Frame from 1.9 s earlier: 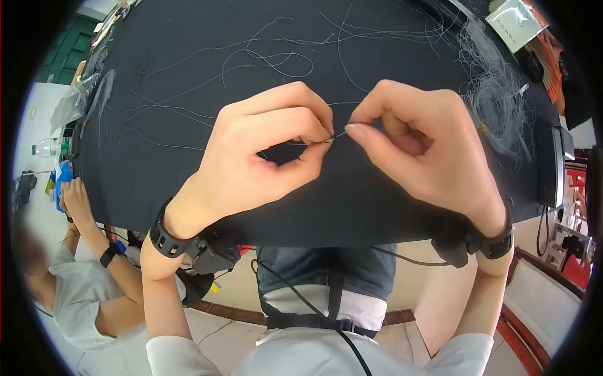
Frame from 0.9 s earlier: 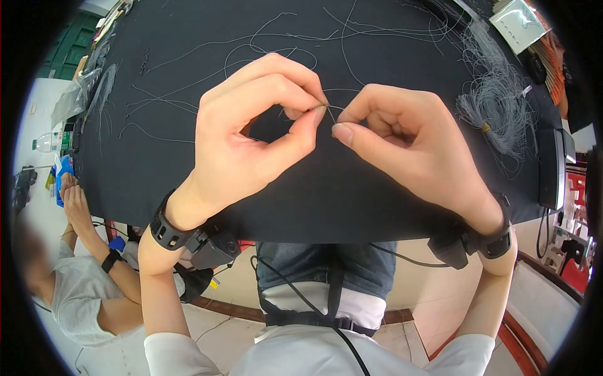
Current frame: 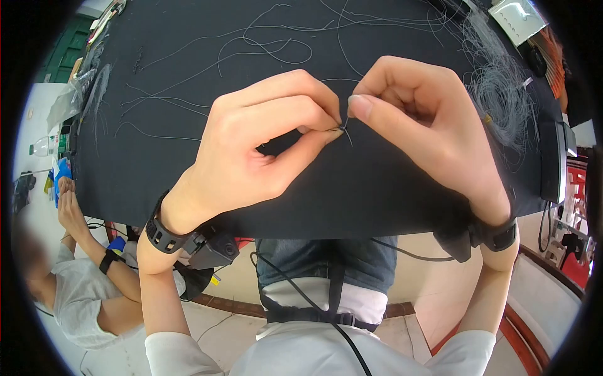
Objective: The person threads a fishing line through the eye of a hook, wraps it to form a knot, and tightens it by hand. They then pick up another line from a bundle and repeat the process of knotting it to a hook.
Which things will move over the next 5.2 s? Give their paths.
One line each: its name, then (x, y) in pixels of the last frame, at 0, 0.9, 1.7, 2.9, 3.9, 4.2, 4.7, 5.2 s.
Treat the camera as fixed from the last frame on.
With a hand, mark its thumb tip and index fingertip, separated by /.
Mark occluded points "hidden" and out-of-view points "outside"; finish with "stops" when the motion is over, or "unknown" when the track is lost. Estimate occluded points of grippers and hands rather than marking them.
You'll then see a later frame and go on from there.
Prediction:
small metal fishing hook: (337, 130) (324, 89) (351, 134) (334, 98) (329, 88) (334, 97) (320, 81) (321, 82)
thin gray fishing line strand: (346, 122) (326, 114) (354, 118) (414, 61) (338, 85) (339, 96) (365, 95) (367, 98)
left hand: (314, 131)/(325, 127) (301, 97)/(311, 89) (330, 137)/(337, 132) (322, 97)/(322, 103) (316, 99)/(316, 100) (318, 103)/(318, 104) (306, 88)/(310, 89) (314, 87)/(312, 92)
right hand: (360, 109)/(368, 116) (337, 150)/(346, 146) (370, 85)/(359, 107) (496, 15)/(487, 10) (347, 94)/(349, 88) (348, 99)/(347, 97) (378, 64)/(364, 56) (413, 37)/(394, 37)

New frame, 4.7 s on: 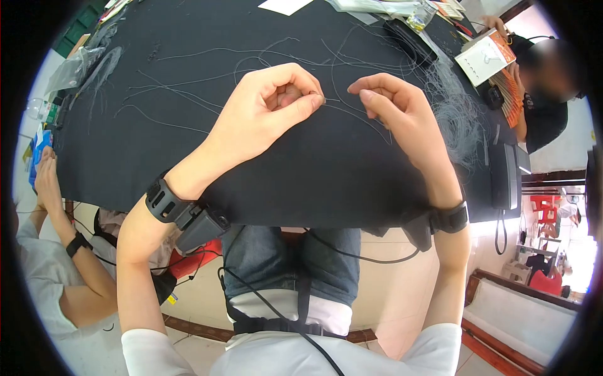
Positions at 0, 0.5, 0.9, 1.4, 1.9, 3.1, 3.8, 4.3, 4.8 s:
small metal fishing hook: (324, 100) (324, 101) (324, 103) (337, 122) (340, 139) (334, 139) (334, 138) (329, 118) (327, 125)
thin gray fishing line strand: (352, 113) (353, 115) (353, 115) (343, 127) (343, 139) (342, 130) (341, 138) (335, 123) (335, 129)
left hand: (314, 103)/(315, 105) (320, 103)/(315, 108) (322, 105)/(315, 110) (322, 124)/(327, 118) (328, 138)/(335, 133) (314, 135)/(332, 125) (311, 135)/(331, 126) (313, 126)/(321, 115) (312, 130)/(319, 123)
right hand: (362, 95)/(352, 89) (388, 79)/(374, 78) (369, 90)/(353, 88) (349, 129)/(350, 83) (349, 148)/(336, 89) (355, 139)/(360, 137) (353, 138)/(357, 133) (344, 135)/(351, 130) (344, 138)/(351, 134)

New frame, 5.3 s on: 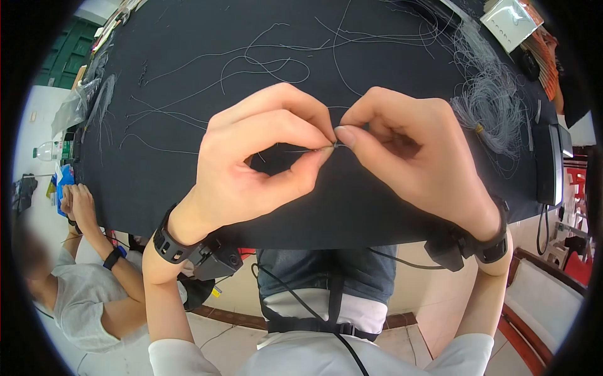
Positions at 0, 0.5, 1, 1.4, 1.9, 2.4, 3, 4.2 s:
small metal fishing hook: (334, 146) (318, 116) (337, 147) (337, 135) (320, 112) (329, 139) (348, 148) (322, 109)
thin gray fishing line strand: (337, 141) (325, 126) (341, 138) (339, 129) (325, 123) (332, 139) (348, 141) (326, 121)
left hand: (309, 154)/(322, 144) (300, 128)/(310, 117) (318, 150)/(325, 145) (316, 142)/(324, 134) (304, 119)/(311, 111) (317, 133)/(320, 135) (329, 149)/(335, 145) (307, 112)/(312, 110)
right hand: (352, 137)/(357, 134) (336, 149)/(340, 152) (351, 128)/(357, 136) (346, 123)/(347, 127) (331, 145)/(335, 147) (347, 148)/(348, 146) (350, 128)/(352, 139) (334, 144)/(339, 151)

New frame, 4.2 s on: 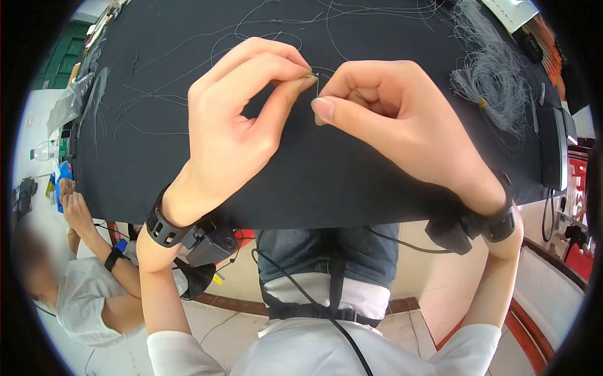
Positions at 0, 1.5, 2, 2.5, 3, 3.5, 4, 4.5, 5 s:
small metal fishing hook: (313, 75) (321, 83) (328, 96) (340, 116) (320, 84) (318, 77) (340, 112) (320, 78) (329, 88)
thin gray fishing line strand: (318, 87) (340, 77) (344, 82) (344, 99) (327, 85) (326, 82) (343, 98) (326, 80) (338, 85)
left hand: (297, 80)/(302, 76) (294, 91)/(305, 85) (300, 100)/(311, 95) (308, 117)/(324, 110) (292, 89)/(304, 79) (287, 84)/(300, 75) (305, 111)/(322, 107) (292, 85)/(304, 78) (298, 94)/(312, 87)
right hand: (327, 111)/(333, 120) (362, 60)/(367, 75) (359, 62)/(368, 73) (348, 73)/(350, 82) (329, 97)/(335, 103) (340, 91)/(346, 98) (346, 72)/(349, 85) (330, 97)/(336, 103) (353, 71)/(356, 84)

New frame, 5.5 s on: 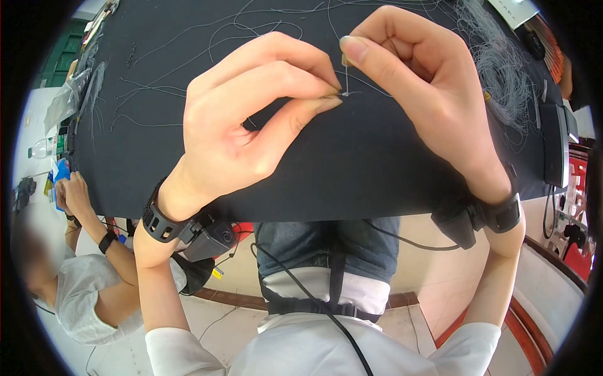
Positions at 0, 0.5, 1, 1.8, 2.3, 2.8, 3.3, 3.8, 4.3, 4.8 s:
small metal fishing hook: (340, 95) (284, 26) (289, 33) (307, 50) (309, 52) (312, 62) (311, 61) (296, 32) (297, 43) (296, 42)
thin gray fishing line strand: (347, 78) (361, 72) (360, 36) (380, 13) (387, 11) (393, 19) (396, 21) (339, 46) (306, 40) (300, 42)
left hand: (304, 96)/(325, 91) (277, 32)/(283, 33) (277, 34)/(287, 43) (297, 44)/(302, 50) (299, 47)/(304, 53) (301, 56)/(305, 59) (302, 58)/(305, 61) (280, 38)/(287, 42) (287, 54)/(293, 52) (286, 49)/(296, 49)
right hand: (353, 49)/(359, 63) outside/(384, 18) outside outside outside outside outside outside (304, 9)/outside (293, 18)/(275, 5)

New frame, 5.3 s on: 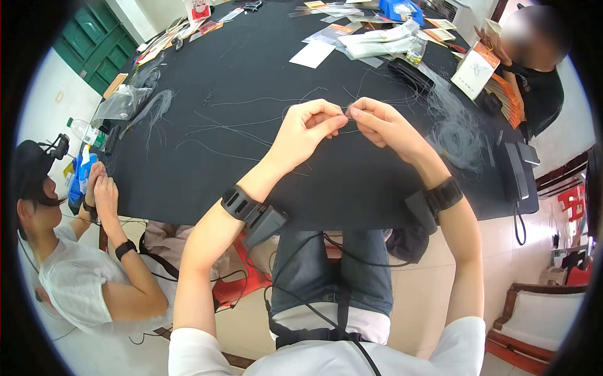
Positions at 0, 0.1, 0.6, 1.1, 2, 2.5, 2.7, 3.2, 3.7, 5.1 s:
right hand: (354, 110)/(348, 119) (353, 114)/(349, 123) (366, 100)/(358, 110) (351, 116)/(348, 123) (363, 101)/(356, 106) (364, 104)/(359, 108) (359, 110)/(354, 111) (358, 113)/(349, 110) (357, 113)/(348, 111) (357, 113)/(345, 117)

